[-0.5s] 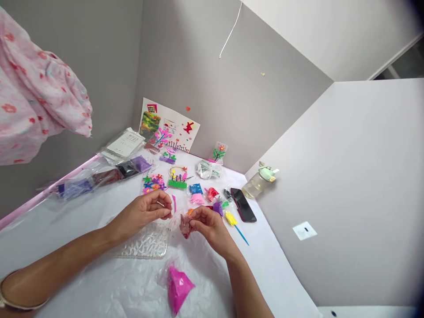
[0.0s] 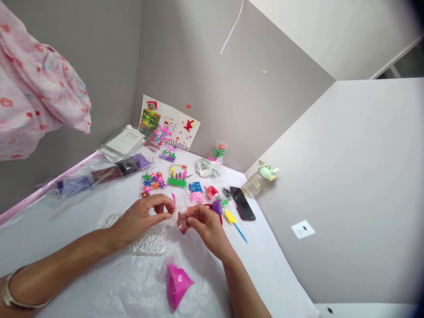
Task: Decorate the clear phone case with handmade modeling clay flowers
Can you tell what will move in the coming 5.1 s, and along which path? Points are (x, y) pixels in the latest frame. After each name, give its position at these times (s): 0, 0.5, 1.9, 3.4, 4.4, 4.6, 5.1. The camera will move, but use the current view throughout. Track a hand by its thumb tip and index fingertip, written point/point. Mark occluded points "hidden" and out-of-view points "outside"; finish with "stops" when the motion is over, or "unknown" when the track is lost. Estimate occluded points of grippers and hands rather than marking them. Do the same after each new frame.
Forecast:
small bag of brown clay: (182, 222) (177, 225) (183, 221) (179, 242) (175, 263) stops
small bag of light pink clay: (197, 198) (197, 198) (197, 198) (197, 198) (199, 196) (189, 204) (182, 213)
left hand: (171, 214)/(172, 214) (173, 210)/(167, 208) (168, 210)/(174, 202) (177, 228)/(178, 234) (173, 219)/(180, 218) (168, 202)/(172, 203) (172, 214)/(176, 211)
right hand: (184, 217)/(188, 219) (187, 214)/(189, 216) (178, 222)/(177, 208) (180, 232)/(178, 225) (200, 202)/(198, 188) (190, 209)/(190, 194) (183, 217)/(178, 203)

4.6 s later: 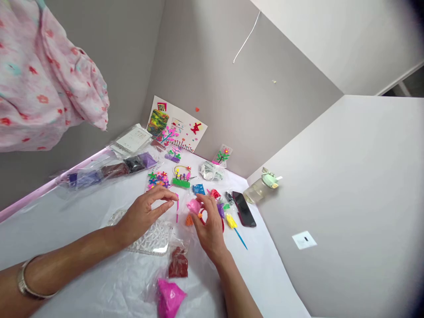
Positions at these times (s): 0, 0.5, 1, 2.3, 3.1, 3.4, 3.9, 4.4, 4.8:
small bag of light pink clay: (194, 206) (187, 214) (184, 218) (181, 216) (198, 205) (201, 201) (201, 201) (202, 202) (193, 207)
piece of light pink clay: hidden hidden hidden hidden (180, 228) (181, 216) (182, 216) (177, 216) hidden
left hand: (174, 202)/(177, 203) (177, 214)/(180, 211) (180, 218)/(181, 214) (174, 215)/(174, 218) (187, 222)/(181, 226) (181, 211)/(179, 211) (184, 215)/(182, 218) (183, 206)/(179, 213) (178, 200)/(173, 208)
right hand: (194, 211)/(195, 196) (187, 218)/(184, 204) (181, 221)/(181, 206) (181, 217)/(179, 210) (201, 202)/(198, 197) (181, 219)/(178, 213) (197, 208)/(192, 208) (204, 203)/(203, 192) (196, 207)/(194, 198)

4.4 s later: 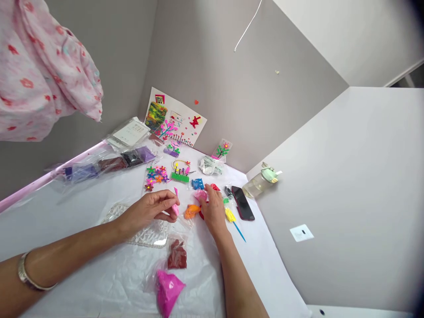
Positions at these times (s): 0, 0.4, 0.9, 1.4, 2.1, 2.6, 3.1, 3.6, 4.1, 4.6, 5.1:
small bag of light pink clay: (201, 196) (191, 201) (183, 205) (177, 208) (202, 195) (198, 197) stops
piece of light pink clay: (175, 209) hidden hidden hidden (160, 203) hidden hidden hidden hidden (180, 212) (175, 213)
left hand: (181, 199)/(177, 206) (177, 193)/(171, 202) (172, 208)/(178, 205) (170, 212)/(165, 216) (176, 193)/(160, 206) (177, 199)/(180, 198) (157, 170)/(179, 183) (155, 169)/(180, 183) (180, 206)/(179, 202) (178, 213)/(182, 211) (173, 214)/(173, 219)
right hand: (203, 197)/(202, 186) (194, 201)/(193, 192) (187, 208)/(182, 199) (180, 208)/(181, 204) (204, 195)/(202, 191) (166, 216)/(170, 192) (135, 244)/(152, 202) (151, 231)/(152, 206) (188, 203)/(186, 208) (181, 206)/(183, 205) (174, 210)/(176, 204)

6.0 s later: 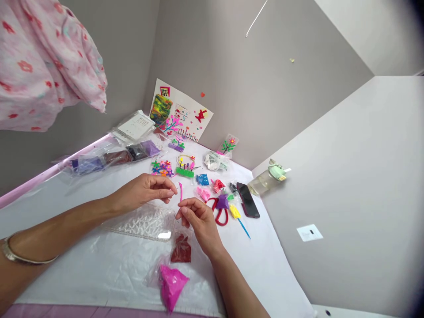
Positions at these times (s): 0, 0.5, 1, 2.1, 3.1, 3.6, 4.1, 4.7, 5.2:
piece of light pink clay: (178, 213) (177, 214) (176, 214) (175, 217) (175, 212) (173, 216) stops
left hand: (175, 192)/(175, 196) (168, 201)/(170, 204) (167, 205)/(160, 210) (160, 206)/(161, 214) (173, 209)/(173, 215) (172, 194)/(175, 195) (173, 191)/(173, 193) (161, 208)/(156, 214) (155, 207)/(151, 212)
right hand: (181, 206)/(179, 206) (178, 207)/(176, 209) (177, 209)/(175, 211) (173, 215)/(175, 218) (175, 210)/(178, 213) (172, 214)/(176, 215) (174, 213)/(177, 215) (171, 215)/(175, 217) (169, 218)/(173, 219)

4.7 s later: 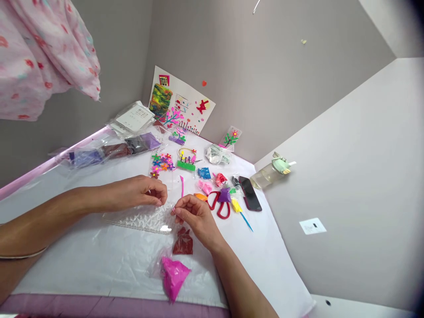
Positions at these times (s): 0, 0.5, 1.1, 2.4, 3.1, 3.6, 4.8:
left hand: (162, 201)/(157, 207) (155, 201)/(152, 205) (154, 201)/(152, 206) (155, 202)/(153, 207) (160, 195)/(166, 197) (171, 209)/(167, 214) (169, 183)/(147, 194)

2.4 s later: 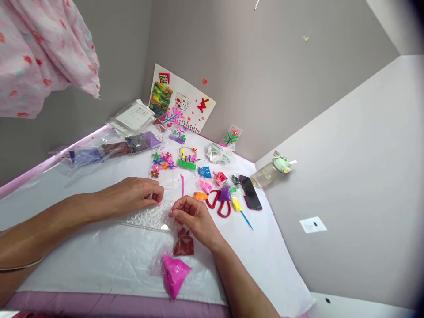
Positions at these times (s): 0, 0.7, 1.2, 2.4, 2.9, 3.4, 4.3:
left hand: (156, 201)/(154, 206) (161, 193)/(167, 196) (172, 208)/(168, 213) (169, 182)/(148, 193) (167, 186)/(162, 190) (158, 196)/(157, 200) (152, 201)/(148, 206)

